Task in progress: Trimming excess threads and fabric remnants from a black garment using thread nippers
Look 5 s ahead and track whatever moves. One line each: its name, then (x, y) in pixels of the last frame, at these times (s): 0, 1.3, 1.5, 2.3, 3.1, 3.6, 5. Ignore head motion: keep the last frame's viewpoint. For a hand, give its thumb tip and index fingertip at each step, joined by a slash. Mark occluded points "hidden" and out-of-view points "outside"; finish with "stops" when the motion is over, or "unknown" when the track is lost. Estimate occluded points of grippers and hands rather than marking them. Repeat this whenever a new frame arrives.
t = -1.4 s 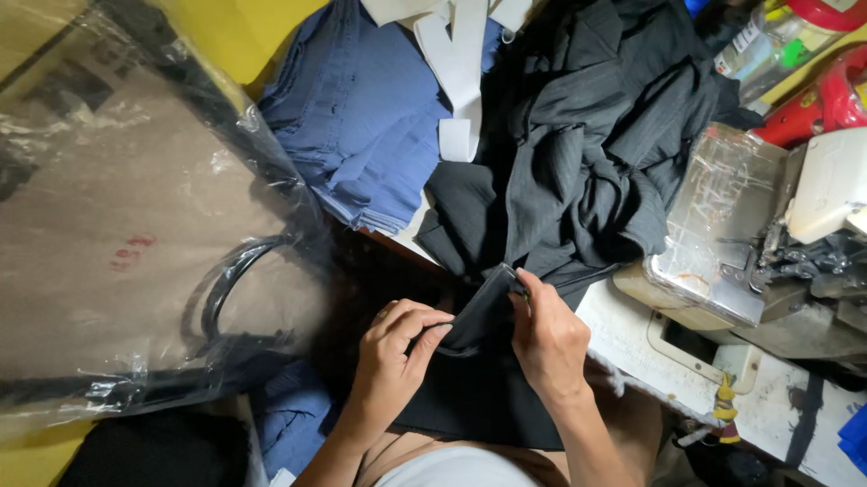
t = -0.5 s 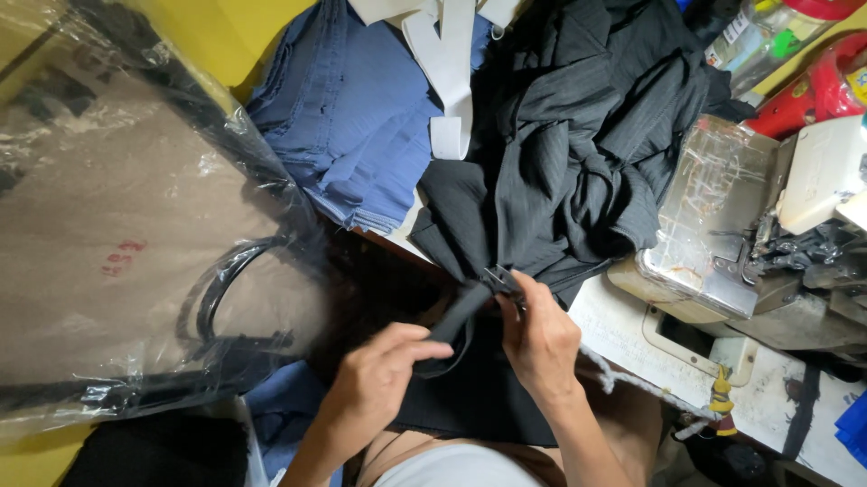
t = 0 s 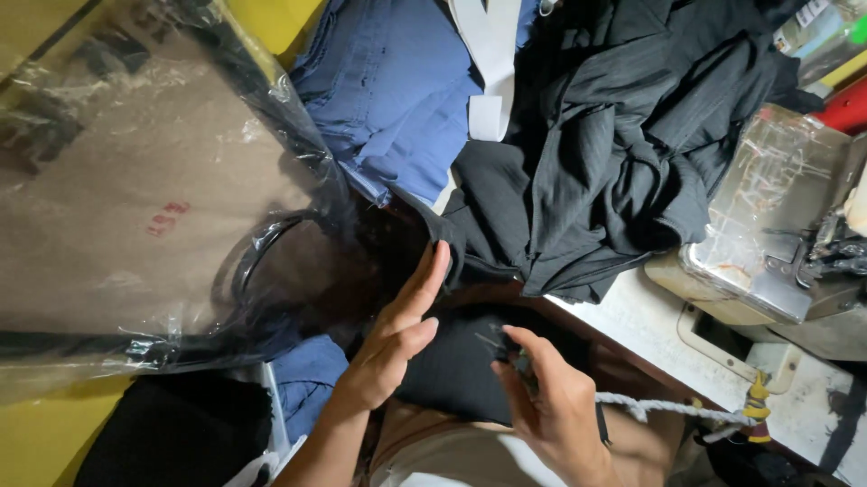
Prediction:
green-handled thread nippers: (509, 352) (527, 288) (530, 280) (517, 287) (486, 301) (582, 378) (647, 418)
black fabric piece: (431, 250) (395, 272) (405, 277) (478, 316) (469, 327) (506, 332) (506, 358)
left hand: (430, 321)/(445, 253) (352, 330)/(361, 260) (371, 322)/(391, 265) (483, 332)/(456, 341) (475, 344)/(458, 345) (474, 332)/(480, 313) (375, 332)/(391, 314)
right hand: (501, 366)/(510, 331) (535, 304)/(545, 281) (537, 295)/(548, 270) (522, 305)/(527, 281) (504, 308)/(489, 290) (569, 374)/(555, 369) (631, 399)/(642, 397)

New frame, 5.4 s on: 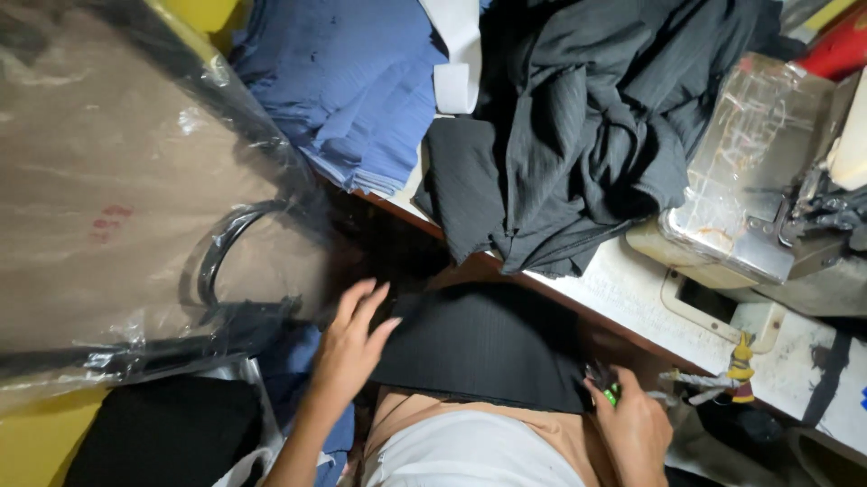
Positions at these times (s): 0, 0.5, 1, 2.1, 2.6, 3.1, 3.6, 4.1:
green-handled thread nippers: (604, 386) (575, 382) (537, 321) (464, 298) (527, 291) (484, 279) (547, 347) (580, 364)
black fabric piece: (481, 346) (453, 368) (453, 368) (453, 368) (453, 368) (453, 368) hidden hidden
black fabric piece: (462, 183) (451, 222) (364, 273) (363, 307) (464, 293) (456, 313) (470, 340) (468, 342)
left hand: (393, 322)/(385, 286) (400, 228)/(402, 218) (256, 281)/(266, 264) (264, 304)/(278, 287) (465, 261)/(465, 248) (461, 300)/(453, 289) (442, 307)/(442, 290) (394, 298)/(388, 303)
right hand: (588, 381)/(612, 373) (546, 384)/(562, 341) (523, 326)/(536, 293) (470, 323)/(472, 287) (514, 288)/(531, 267) (496, 290)/(498, 275) (536, 340)/(531, 321) (583, 366)/(583, 364)

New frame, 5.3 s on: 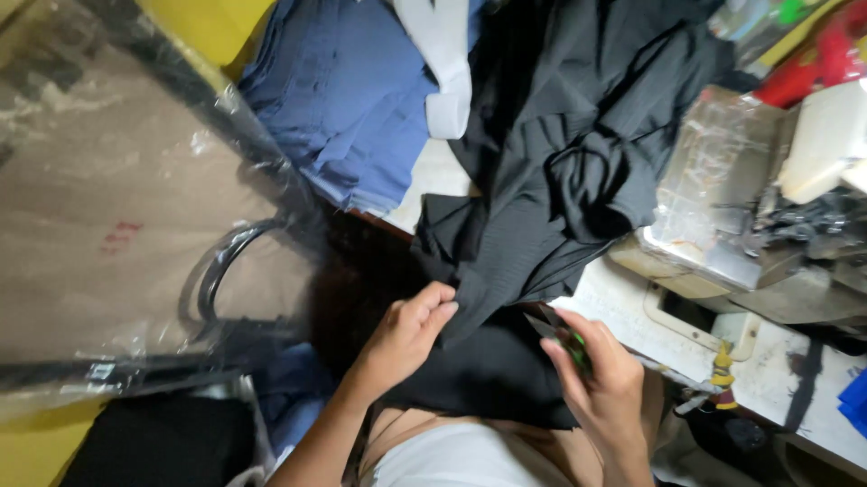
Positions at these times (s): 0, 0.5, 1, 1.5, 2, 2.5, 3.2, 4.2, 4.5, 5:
green-handled thread nippers: (568, 341) (469, 295) (555, 185) (526, 168) (484, 199) (668, 366) (603, 380) (575, 312) (611, 333) (591, 342)
black fabric piece: (504, 250) (488, 260) (508, 241) (499, 238) (497, 259) (461, 314) (525, 356) stops
black fabric piece: hidden hidden hidden hidden hidden (578, 199) (578, 199) (550, 255) (549, 251) (490, 235)
left hand: (451, 310)/(455, 302) (440, 329)/(446, 322) (476, 204)/(462, 200) (464, 224)/(458, 218) (465, 224)/(463, 217) (315, 269)/(330, 262) (539, 312)/(528, 277) (513, 299)/(519, 296) (516, 252)/(505, 226) (384, 175)/(390, 163)
right hand: (547, 345)/(560, 314) (483, 304)/(474, 284) (550, 199)/(569, 170) (524, 179)/(529, 159) (480, 216)/(477, 157) (645, 366)/(649, 346) (586, 388)/(610, 376) (566, 314)/(574, 295) (595, 336)/(618, 314) (574, 343)/(597, 318)

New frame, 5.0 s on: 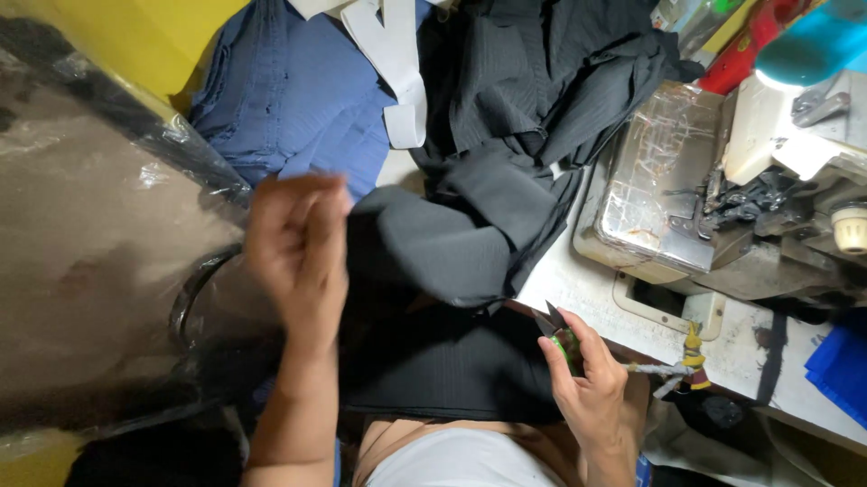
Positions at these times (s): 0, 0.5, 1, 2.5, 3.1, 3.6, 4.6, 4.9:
green-handled thread nippers: (561, 337) (551, 305) (557, 173) (565, 357) (555, 418) (540, 392) (540, 343) (467, 331)
black fabric piece: (440, 243) (431, 283) (408, 280) (416, 321) (444, 364) (496, 384) stops
black fabric piece: hidden (447, 190) (447, 190) (447, 190) (447, 190) (480, 231) (485, 282) (491, 280)
left hand: (326, 196)/(333, 184) (286, 315)/(316, 316) (237, 347)/(272, 332) (274, 231)/(287, 225) (356, 369)/(357, 369) (438, 249)/(418, 245) (415, 292)/(413, 292) (419, 308)/(415, 305)
right hand: (546, 339)/(564, 313) (536, 309)/(554, 283) (576, 183)/(569, 163) (540, 365)/(545, 347) (566, 423)/(548, 402) (550, 393)/(514, 368) (502, 352)/(548, 298) (462, 335)/(470, 307)

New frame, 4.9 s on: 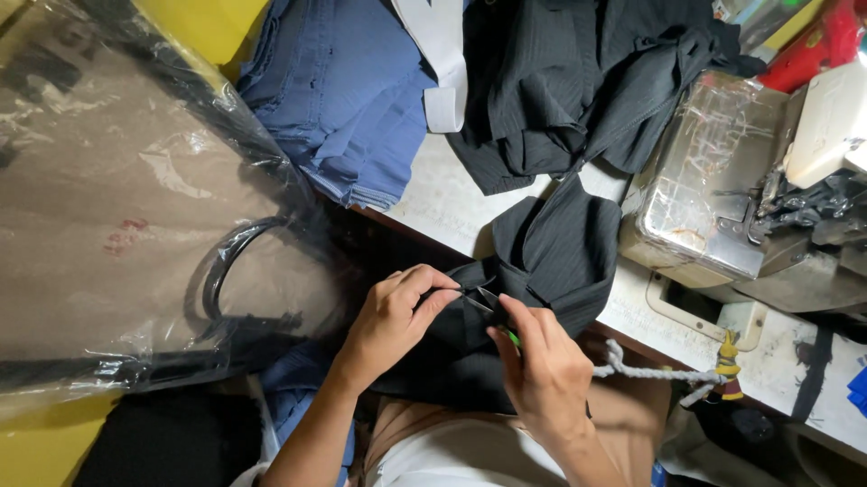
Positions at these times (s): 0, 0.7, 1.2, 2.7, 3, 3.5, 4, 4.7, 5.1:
green-handled thread nippers: (501, 321) (610, 308) (527, 289) (564, 327) (607, 289) (582, 267) (568, 322) (564, 324) (571, 319)
black fabric piece: (531, 271) (547, 261) (549, 265) (507, 293) (498, 317) (498, 318) (498, 330) (501, 362) (475, 322)
left hand: (454, 293)/(450, 290) (507, 298)/(502, 260) (510, 290)/(499, 283) (533, 338)/(529, 307) (518, 324)/(505, 313) (514, 319)/(509, 310) (527, 318)/(527, 314) (551, 311)/(558, 290) (533, 405)/(567, 401)
right hand: (495, 325)/(506, 297) (596, 300)/(619, 277) (538, 303)/(543, 286) (545, 323)/(543, 311) (598, 286)/(613, 263) (584, 274)/(584, 253) (526, 345)/(542, 274) (530, 327)/(529, 313) (538, 317)/(538, 305)

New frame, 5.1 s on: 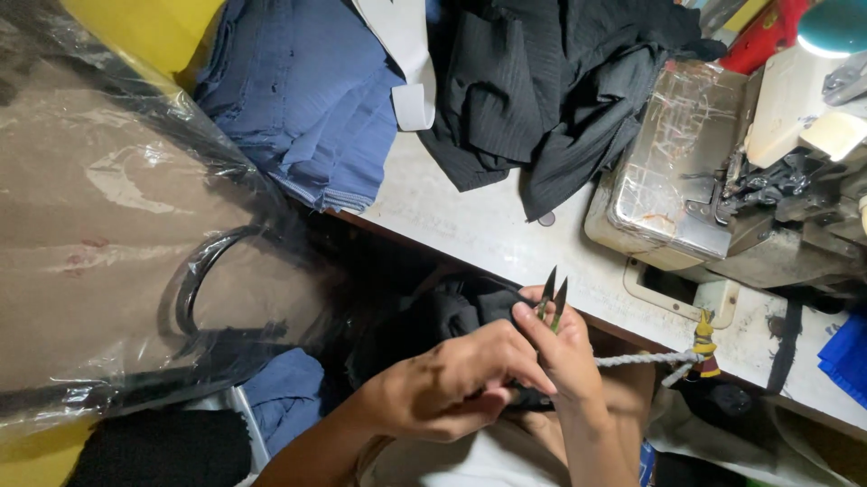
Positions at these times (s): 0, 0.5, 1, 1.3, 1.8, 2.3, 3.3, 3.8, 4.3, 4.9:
green-handled thread nippers: (550, 308) (558, 333) (646, 315) (619, 321) (565, 333) (534, 335) (642, 327) (624, 304) (624, 284) (649, 249)
black fabric piece: (454, 318) (485, 358) (486, 339) (463, 405) (698, 486) (512, 275) (563, 222) (574, 242) (570, 239) (543, 238)
left hand: (510, 398)/(543, 391) (517, 335)/(535, 305) (541, 299)/(487, 268) (639, 289)/(554, 288) outside/(749, 292) (566, 161)/(531, 170) (483, 131)/(512, 124) (497, 174)/(540, 163) (507, 170)/(516, 188) (566, 232)/(631, 187)
right hand: (518, 309)/(517, 297) (530, 328)/(518, 330) (620, 307)/(585, 279) (625, 305)/(571, 273) (595, 313)/(538, 310) (525, 327)/(497, 315) (621, 330)/(641, 305) (595, 287)/(611, 271) (604, 276)/(620, 264) (631, 235)/(629, 221)

